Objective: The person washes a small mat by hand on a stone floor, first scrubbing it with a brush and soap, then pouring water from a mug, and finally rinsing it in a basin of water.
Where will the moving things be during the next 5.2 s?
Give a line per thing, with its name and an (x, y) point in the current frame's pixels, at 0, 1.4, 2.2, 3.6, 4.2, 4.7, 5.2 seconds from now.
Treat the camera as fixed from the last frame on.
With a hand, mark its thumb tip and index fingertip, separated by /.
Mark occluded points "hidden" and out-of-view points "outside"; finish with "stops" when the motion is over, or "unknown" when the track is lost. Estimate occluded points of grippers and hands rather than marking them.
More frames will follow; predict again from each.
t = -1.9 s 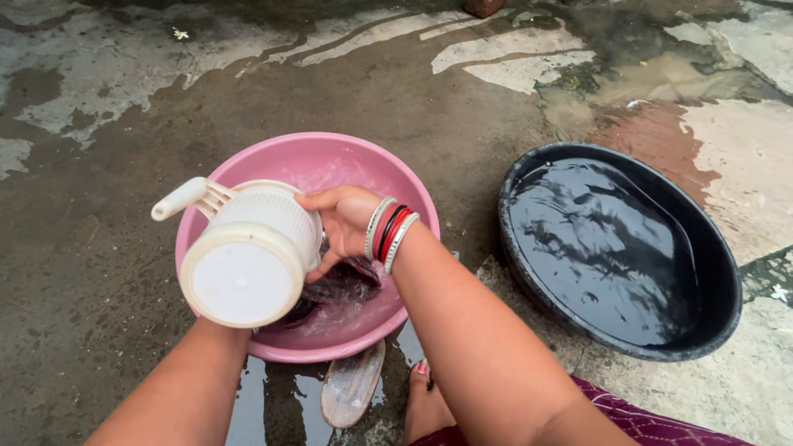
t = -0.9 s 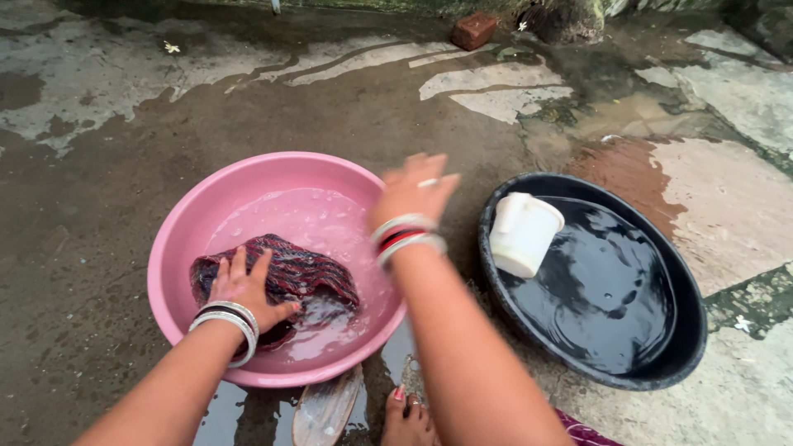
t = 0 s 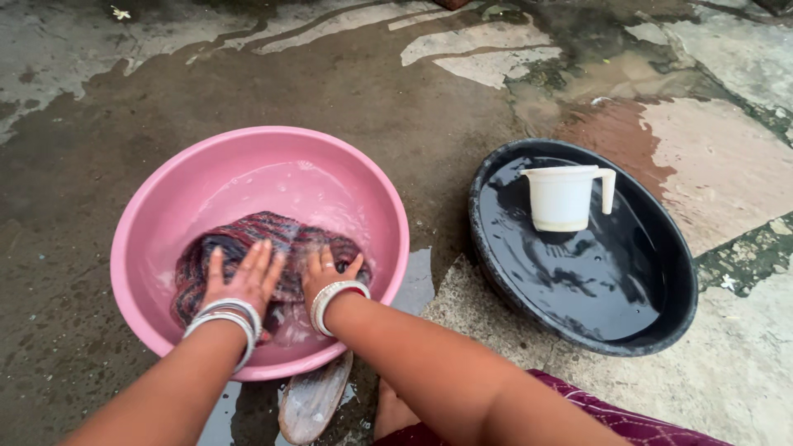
red and navy striped mat: (270, 266) (263, 148) (272, 217) (260, 257) (276, 247) (269, 252) (274, 254)
left hand: (266, 340)/(283, 258) (100, 98)/(108, 116) (165, 198)/(186, 198) (240, 313)/(230, 256) (251, 309)/(248, 268) (250, 332)/(235, 284) (232, 317)/(233, 287)
right hand: (317, 300)/(312, 254) outside (360, 182)/(367, 167) (301, 319)/(280, 261) (291, 296)/(294, 241) (278, 333)/(259, 289) (329, 298)/(320, 261)

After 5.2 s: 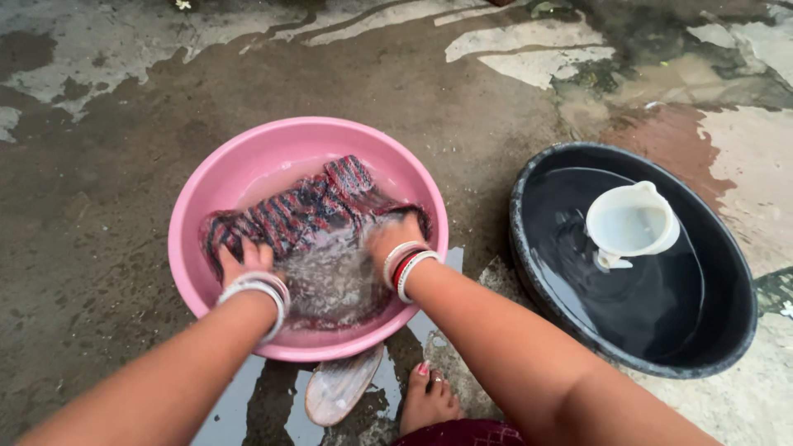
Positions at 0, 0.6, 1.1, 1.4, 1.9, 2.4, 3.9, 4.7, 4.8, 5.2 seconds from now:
red and navy striped mat: (317, 242) (307, 237) (314, 222) (297, 219) (302, 217) (326, 243) (310, 247) (288, 225) (276, 221) (322, 238)
left hand: (276, 300)/(276, 270) (300, 298)/(288, 273) (311, 301)/(297, 258) (273, 262)/(264, 227) (270, 260)/(265, 235) (274, 317)/(263, 272) (270, 216)/(268, 208) (194, 124)/(197, 124) (174, 125)/(174, 125) (290, 251)/(288, 239)
right hand: (368, 288)/(360, 251) (369, 316)/(349, 275) (350, 302)/(352, 269) (317, 311)/(307, 284) (318, 330)/(293, 286) (365, 301)/(357, 260) (307, 283)/(314, 251) (331, 256)/(336, 229) (346, 253)/(350, 237) (374, 182)/(369, 172)

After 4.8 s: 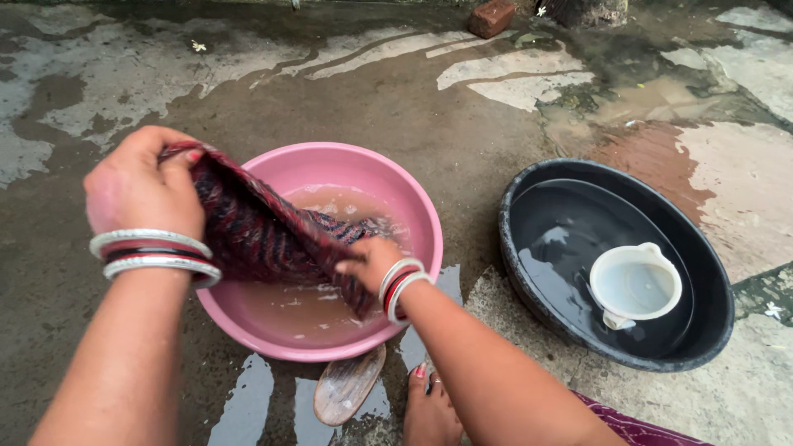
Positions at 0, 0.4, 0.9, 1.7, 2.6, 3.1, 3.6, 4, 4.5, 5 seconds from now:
red and navy striped mat: (279, 233) (320, 250) (317, 256) (297, 257) (293, 256) (290, 247) (308, 237) (320, 246) (327, 232) (350, 180)
left hand: (193, 150)/(193, 150) (291, 264)/(289, 252) (304, 300)/(303, 282) (267, 292)/(265, 257) (325, 310)/(310, 265) (268, 294)/(274, 243) (307, 302)/(285, 269) (284, 335)/(287, 302) (331, 257)/(304, 219) (343, 213)/(270, 72)
right hand: (343, 264)/(347, 249) (367, 197)/(362, 190) (372, 303)/(370, 289) (347, 327)/(340, 311) (339, 319)/(337, 286) (299, 331)/(289, 287) (358, 329)/(336, 285) (327, 344)/(300, 297) (337, 283)/(317, 251) (329, 53)/(314, 26)

